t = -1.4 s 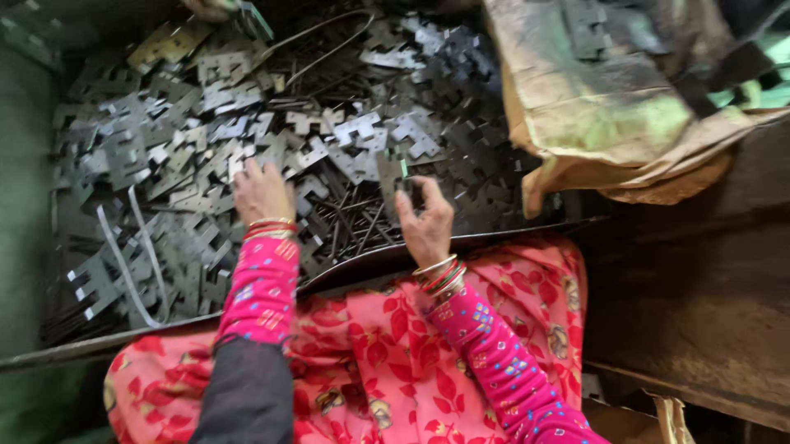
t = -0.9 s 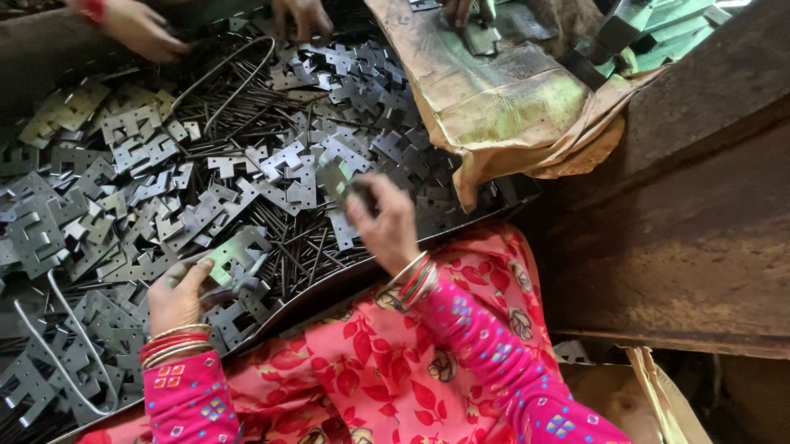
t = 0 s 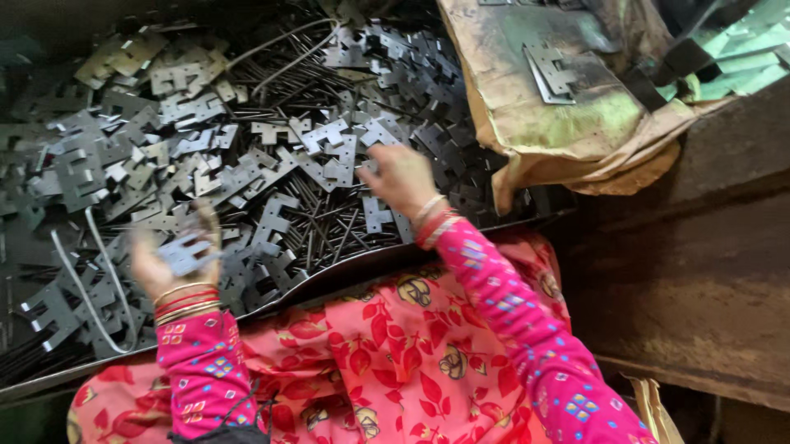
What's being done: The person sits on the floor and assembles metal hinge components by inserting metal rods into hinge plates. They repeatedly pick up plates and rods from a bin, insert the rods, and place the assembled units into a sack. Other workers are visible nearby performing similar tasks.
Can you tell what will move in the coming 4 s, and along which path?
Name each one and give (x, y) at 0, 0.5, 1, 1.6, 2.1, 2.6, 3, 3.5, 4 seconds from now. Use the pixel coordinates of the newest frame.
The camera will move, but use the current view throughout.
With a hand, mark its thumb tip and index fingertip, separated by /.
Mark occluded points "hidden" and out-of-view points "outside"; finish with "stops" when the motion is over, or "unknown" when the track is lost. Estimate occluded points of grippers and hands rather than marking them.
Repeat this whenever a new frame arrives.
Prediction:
notched metal hinge plate: (186, 253) (264, 209) (275, 208) (261, 234) (250, 218) (275, 239) (333, 196) (490, 53) (545, 38)
notched metal hinge plate: (380, 136) (378, 139) (373, 196) (259, 203) (275, 213) (285, 231) (336, 191) (495, 49) (551, 39)
notched metal hinge plate: hidden hidden hidden hidden hidden hidden hidden (269, 177) (221, 174)
left hand: (132, 229)/(189, 217) (284, 203)/(287, 214) (304, 205)/(298, 203) (236, 202)/(263, 194) (254, 198)/(283, 194) (235, 191)/(253, 197) (283, 216)/(261, 204) (263, 182)/(273, 185) (217, 192)/(218, 170)
right hand: (360, 172)/(376, 166) (389, 149)/(382, 144) (384, 210)/(386, 195) (280, 210)/(278, 194) (286, 227)/(280, 220) (296, 233)/(291, 227) (354, 195)/(349, 189) (510, 58)/(511, 57) (475, 106)/(476, 101)

